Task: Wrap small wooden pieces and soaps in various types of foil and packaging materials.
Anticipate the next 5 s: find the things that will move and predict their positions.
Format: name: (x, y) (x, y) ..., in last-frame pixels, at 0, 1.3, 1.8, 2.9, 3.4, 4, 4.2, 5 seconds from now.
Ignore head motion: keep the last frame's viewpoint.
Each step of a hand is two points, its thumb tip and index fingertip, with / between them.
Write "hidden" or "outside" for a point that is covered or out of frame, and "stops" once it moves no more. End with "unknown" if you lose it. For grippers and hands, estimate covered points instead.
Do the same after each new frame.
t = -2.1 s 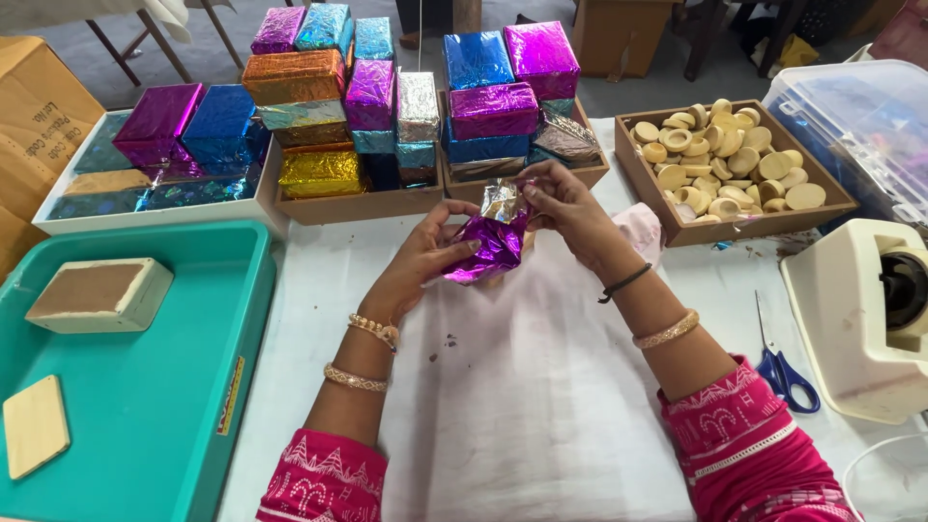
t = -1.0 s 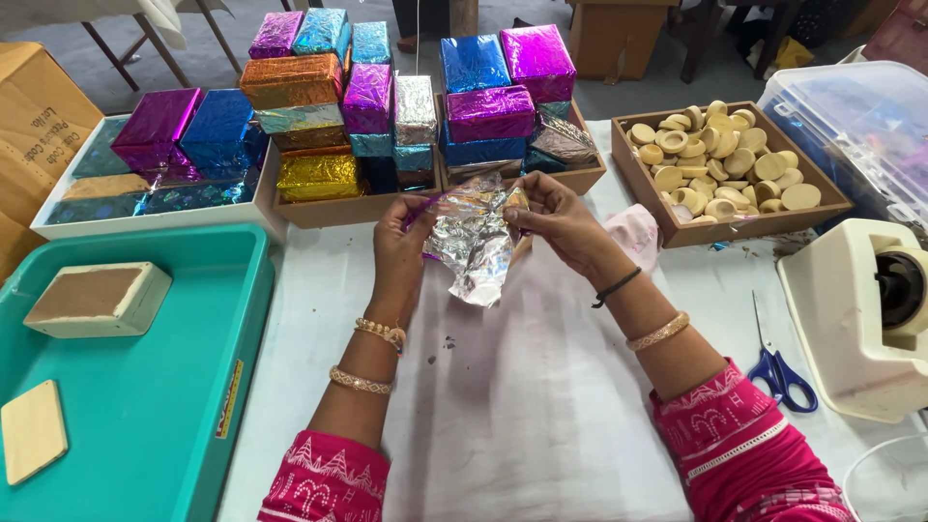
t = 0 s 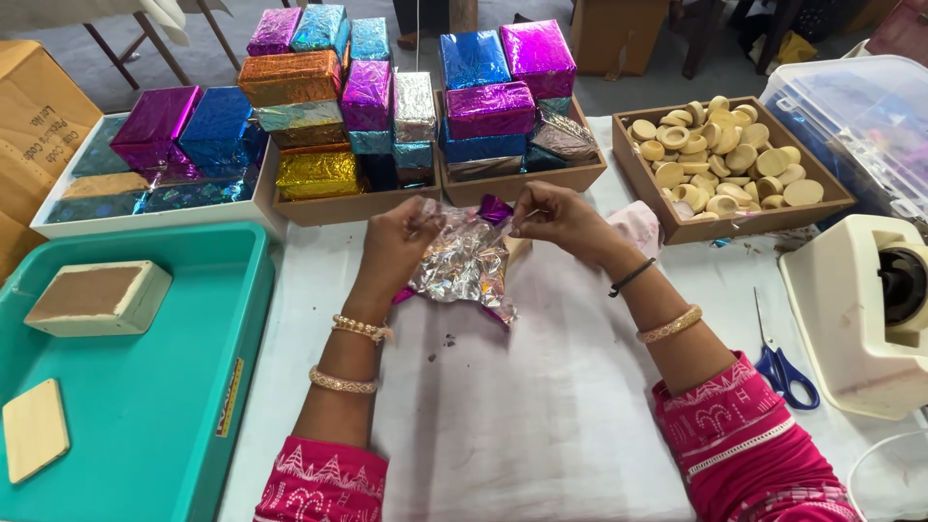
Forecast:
purple and silver foil sheet: (463, 261) (517, 284) (525, 298) (534, 294) (537, 291) (520, 307) (511, 315) (506, 320)
blue-handled scissors: (777, 364) (777, 364) (777, 364) (777, 364) (763, 329) (697, 347) (664, 343) (613, 307)
left hand: (448, 224)/(445, 218) (491, 246)/(494, 228) (523, 328)/(509, 314) (544, 316)/(558, 282) (552, 322)/(557, 285) (535, 302)/(540, 277) (532, 299)/(544, 257) (541, 302)/(555, 240)
right hand: (516, 231)/(521, 222) (520, 227)/(520, 221) (541, 223)/(542, 217) (651, 191)/(652, 184) (756, 359)/(761, 342) (703, 372)/(712, 318) (668, 377)/(656, 316) (608, 329)/(612, 308)

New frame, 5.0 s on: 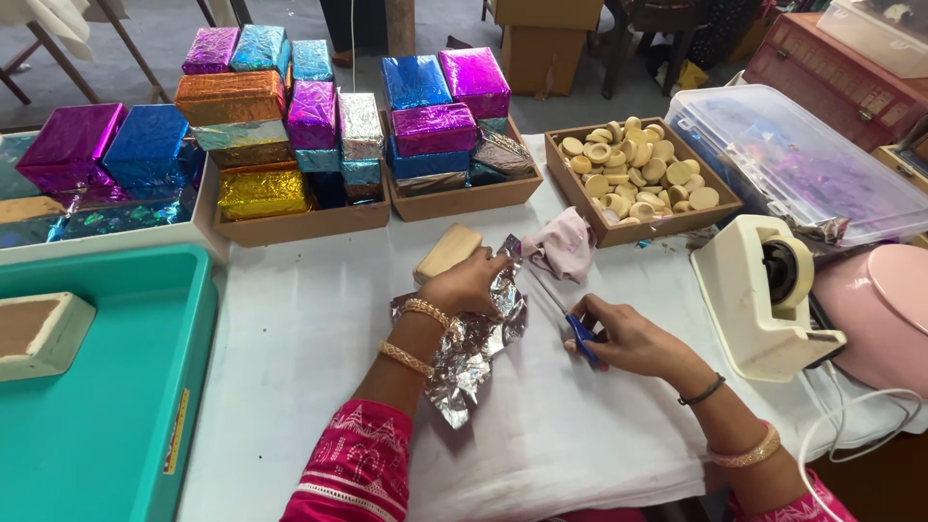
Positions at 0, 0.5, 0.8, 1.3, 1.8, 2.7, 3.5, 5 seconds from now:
blue-handled scissors: (574, 325) (561, 313) (552, 310) (547, 305) (543, 301) (542, 296) (583, 286) (612, 295)
left hand: (501, 321)/(511, 260) (491, 310)/(512, 263) (500, 317)/(509, 267) (500, 321)/(514, 259) (499, 324)/(517, 255) (504, 322)/(517, 261) (504, 322)/(515, 230) (521, 264)/(524, 257)
right hand: (568, 345)/(570, 324) (555, 317)/(573, 327) (548, 318)/(552, 321) (544, 310)/(551, 315) (541, 308)/(547, 310) (529, 310)/(546, 303) (582, 302)/(586, 269) (536, 309)/(537, 268)

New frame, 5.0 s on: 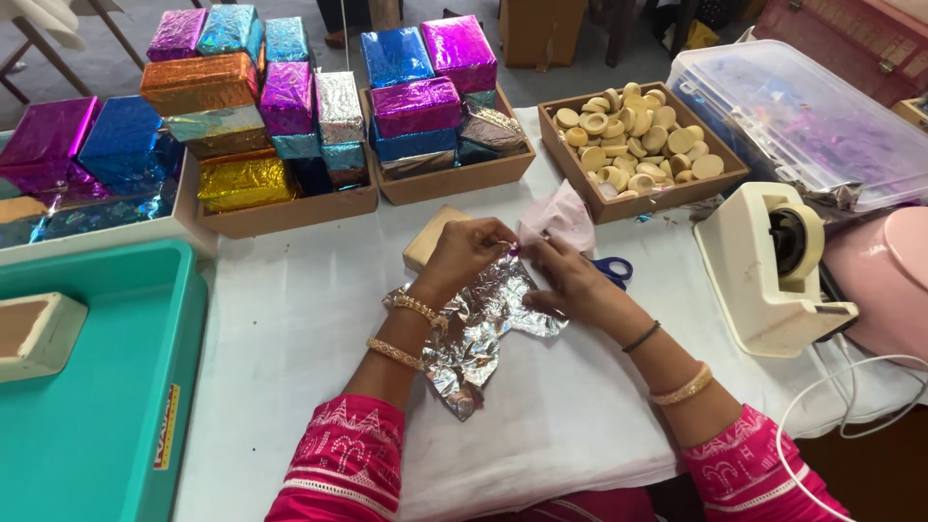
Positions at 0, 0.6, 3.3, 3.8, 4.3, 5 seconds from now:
purple and silver foil sheet: (478, 322) (498, 269) (510, 286) (530, 309) (529, 364) (488, 354)
left hand: (512, 248)/(514, 241) (470, 343)/(459, 334) unknown
right hand: (528, 294)/(528, 252) (540, 284)/(526, 265) (536, 306)/(524, 291) (546, 285)/(525, 272) (532, 297)/(520, 295) (545, 265)/(546, 256)

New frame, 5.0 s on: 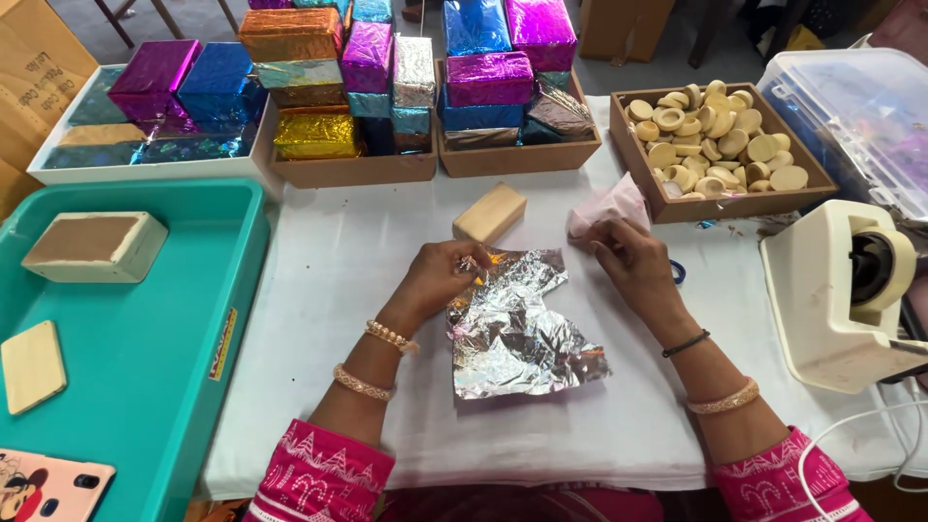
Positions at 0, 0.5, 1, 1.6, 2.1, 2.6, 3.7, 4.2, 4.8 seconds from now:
purple and silver foil sheet: (519, 326) (500, 313) (482, 289) (506, 298) (496, 295) (441, 247) (463, 262) (472, 252) (386, 408)
left hand: (475, 276)/(487, 266) (457, 261)/(468, 251) (437, 234)/(436, 196) (458, 244)/(456, 232) (465, 237)/(460, 231) (452, 238)/(448, 217) (427, 234)/(436, 216) (457, 243)/(434, 179) (355, 443)/(352, 425)
right hand: (590, 247)/(594, 238) (511, 214)/(506, 191) (497, 224)/(501, 180) (514, 236)/(516, 223) (517, 269)/(509, 225) (519, 228)/(506, 230) (469, 263)/(459, 223) (494, 238)/(483, 236) (490, 223)/(481, 223)

